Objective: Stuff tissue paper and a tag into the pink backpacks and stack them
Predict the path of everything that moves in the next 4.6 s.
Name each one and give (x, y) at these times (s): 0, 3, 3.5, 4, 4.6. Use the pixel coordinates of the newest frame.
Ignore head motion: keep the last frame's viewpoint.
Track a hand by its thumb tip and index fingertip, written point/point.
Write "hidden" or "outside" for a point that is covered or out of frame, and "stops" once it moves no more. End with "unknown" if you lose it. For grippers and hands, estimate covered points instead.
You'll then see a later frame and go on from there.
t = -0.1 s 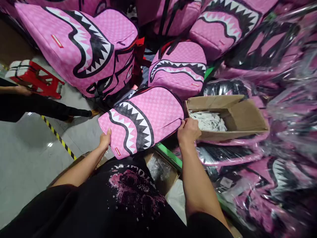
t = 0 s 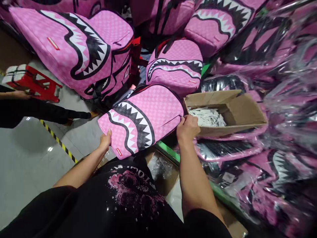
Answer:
pink shark-mouth backpack: (141, 121) (139, 121) (130, 113) (114, 98) (159, 90)
left hand: (110, 130)/(112, 134) (110, 128)/(99, 118) unknown

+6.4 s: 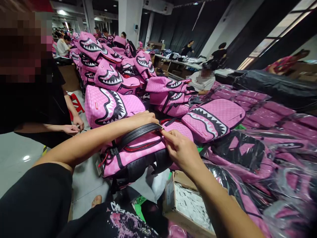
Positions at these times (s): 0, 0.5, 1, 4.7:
pink shark-mouth backpack: (136, 151) (138, 151) (138, 151) (231, 114)
pink shark-mouth backpack: (178, 128) (178, 128) (178, 128) (179, 138)
left hand: (155, 131)/(156, 128) (156, 129)/(158, 117) (150, 128)/(154, 127) (146, 129)/(143, 120)
right hand: (165, 139)/(156, 133) (158, 134)/(157, 135) (159, 133)/(159, 136) (189, 147)/(188, 148)

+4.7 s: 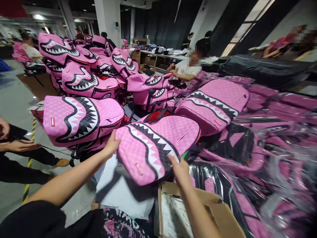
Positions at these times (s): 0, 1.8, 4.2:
pink shark-mouth backpack: (156, 145) (103, 188) hidden
left hand: (121, 138)/(118, 128) (78, 190)/(78, 180) unknown
right hand: (169, 154)/(170, 154) (183, 220)/(178, 213) (140, 204)/(145, 197)

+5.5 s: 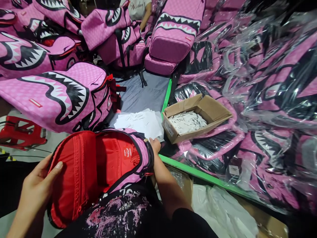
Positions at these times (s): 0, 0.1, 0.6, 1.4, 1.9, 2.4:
pink shark-mouth backpack: (102, 171) (98, 171) (94, 173) (94, 171) (99, 169) (115, 147)
white tissue paper sheet: (142, 124) (140, 123) (141, 124) (144, 125) (170, 115) (161, 123)
left hand: (68, 161)/(60, 151) (65, 162)/(58, 151) (58, 164)/(58, 153) (59, 164)/(62, 153) (82, 149)/(82, 134) (116, 132)/(110, 124)
right hand: (150, 138)/(149, 141) (151, 137)/(150, 139) (152, 138)/(154, 138) (161, 128)/(161, 124) (164, 95)/(156, 90) (135, 127)/(130, 126)

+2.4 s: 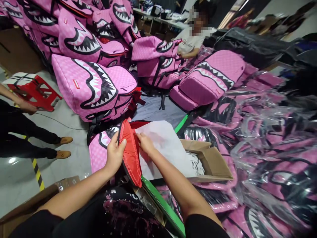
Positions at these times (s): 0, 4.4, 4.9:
pink shark-mouth backpack: (119, 151) (124, 133) (128, 141)
white tissue paper sheet: (163, 149) hidden (147, 136)
left hand: (127, 139)/(124, 129) (131, 127)/(129, 117) (121, 139)/(122, 140)

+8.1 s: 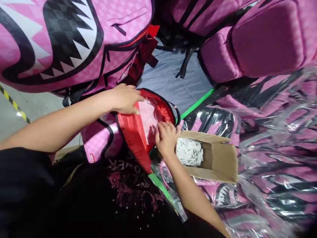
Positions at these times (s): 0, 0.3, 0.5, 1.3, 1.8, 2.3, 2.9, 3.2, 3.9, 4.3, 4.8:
pink shark-mouth backpack: (130, 131) (130, 128) (133, 127) (125, 126) (122, 125) (123, 122) (122, 120) (129, 120) (130, 121) (129, 123) (128, 126)
left hand: (144, 110)/(142, 104) (111, 88)/(119, 88) (113, 108)/(111, 98) (111, 110)/(108, 98) (111, 111)/(109, 98) (136, 133)/(136, 125) (145, 143)/(148, 130) (145, 144)/(148, 130) (123, 156)/(130, 138) (127, 153)/(131, 139) (133, 154)/(135, 138)
right hand: (156, 129)/(155, 124) (178, 134)/(169, 127) (167, 149)/(167, 136) (157, 146)/(159, 142) (149, 143)/(150, 141) (149, 140)/(149, 140) (152, 141)/(149, 141) (151, 144)/(148, 143) (148, 157)/(147, 154) (136, 155)/(136, 154) (136, 156)/(136, 153)

